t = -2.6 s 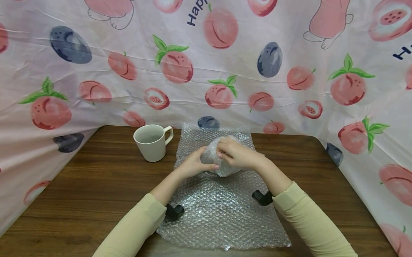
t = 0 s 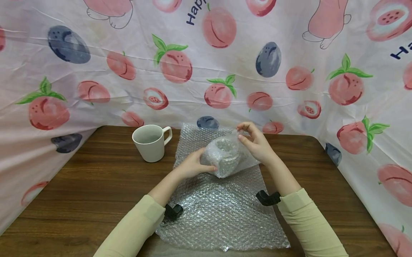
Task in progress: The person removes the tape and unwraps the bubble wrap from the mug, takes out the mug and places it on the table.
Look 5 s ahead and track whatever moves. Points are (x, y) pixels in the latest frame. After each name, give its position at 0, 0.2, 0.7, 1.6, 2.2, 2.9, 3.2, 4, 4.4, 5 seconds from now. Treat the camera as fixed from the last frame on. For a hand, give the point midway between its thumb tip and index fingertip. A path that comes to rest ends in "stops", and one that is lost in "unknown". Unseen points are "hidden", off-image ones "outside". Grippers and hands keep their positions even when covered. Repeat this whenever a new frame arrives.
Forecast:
right hand: (230, 132) (231, 132) (238, 133) (247, 143) (243, 153) (234, 157) (231, 157) stops

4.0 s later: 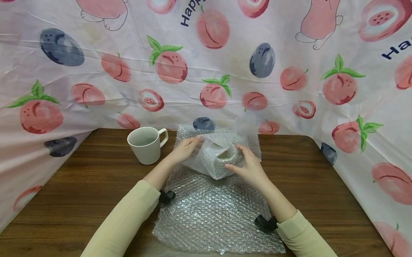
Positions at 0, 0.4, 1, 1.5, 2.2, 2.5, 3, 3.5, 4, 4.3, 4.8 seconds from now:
left hand: (195, 139) (188, 136) (187, 139) (189, 141) (187, 148) (188, 149) (189, 153) (188, 153) (188, 147) stops
right hand: (223, 155) (223, 155) (224, 155) (224, 155) (224, 155) (224, 155) (225, 155) (226, 154) (231, 148) stops

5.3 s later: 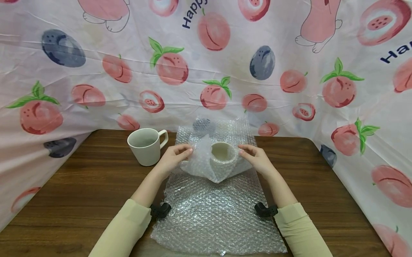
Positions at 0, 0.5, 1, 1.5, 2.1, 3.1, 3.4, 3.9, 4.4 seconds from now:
clear bubble wrap sheet: (217, 155) (216, 155) (217, 156) (216, 156) (216, 157) (216, 159) (216, 160) (216, 162) (215, 169)
left hand: (187, 149) (183, 152) (182, 152) (179, 155) (174, 161) (171, 169) (170, 171) (174, 170) (174, 179)
right hand: (231, 149) (232, 148) (236, 148) (238, 149) (242, 151) (251, 162) (253, 161) (252, 159) (249, 166)

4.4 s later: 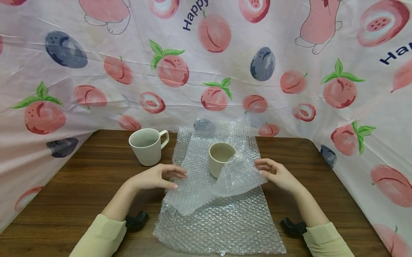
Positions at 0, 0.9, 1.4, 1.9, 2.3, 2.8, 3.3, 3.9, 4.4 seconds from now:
clear bubble wrap sheet: (216, 169) (217, 177) (217, 179) stops
left hand: (175, 179) (175, 189) (174, 191) (172, 193) (173, 193) (174, 194) (174, 194) (180, 184) (192, 161)
right hand: (250, 167) (248, 178) (246, 186) (245, 191) (245, 194) (245, 195) unknown

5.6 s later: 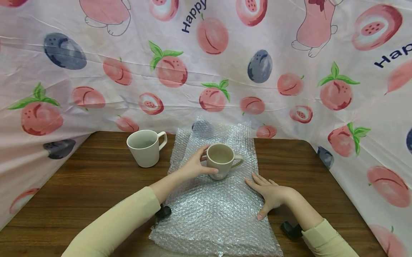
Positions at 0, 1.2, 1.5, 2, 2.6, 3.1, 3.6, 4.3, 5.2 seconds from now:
beige ceramic mug: (220, 161) (220, 161) (219, 161) (216, 159) (210, 156) (205, 157) (197, 158) (181, 160) (162, 166)
left hand: (207, 157) (210, 157) (209, 157) (206, 154) (200, 153) (195, 155) (186, 156) (171, 158) (152, 164)

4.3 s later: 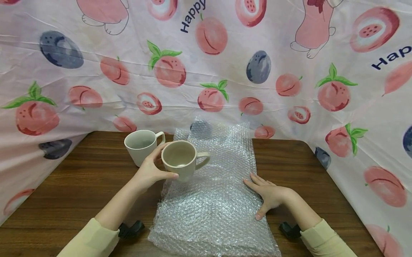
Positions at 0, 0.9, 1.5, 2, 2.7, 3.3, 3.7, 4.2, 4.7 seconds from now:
beige ceramic mug: (180, 161) (160, 166) (149, 167) (143, 170) (138, 172) (135, 174) stops
left hand: (169, 159) (150, 164) (139, 165) (133, 168) (128, 170) (125, 171) stops

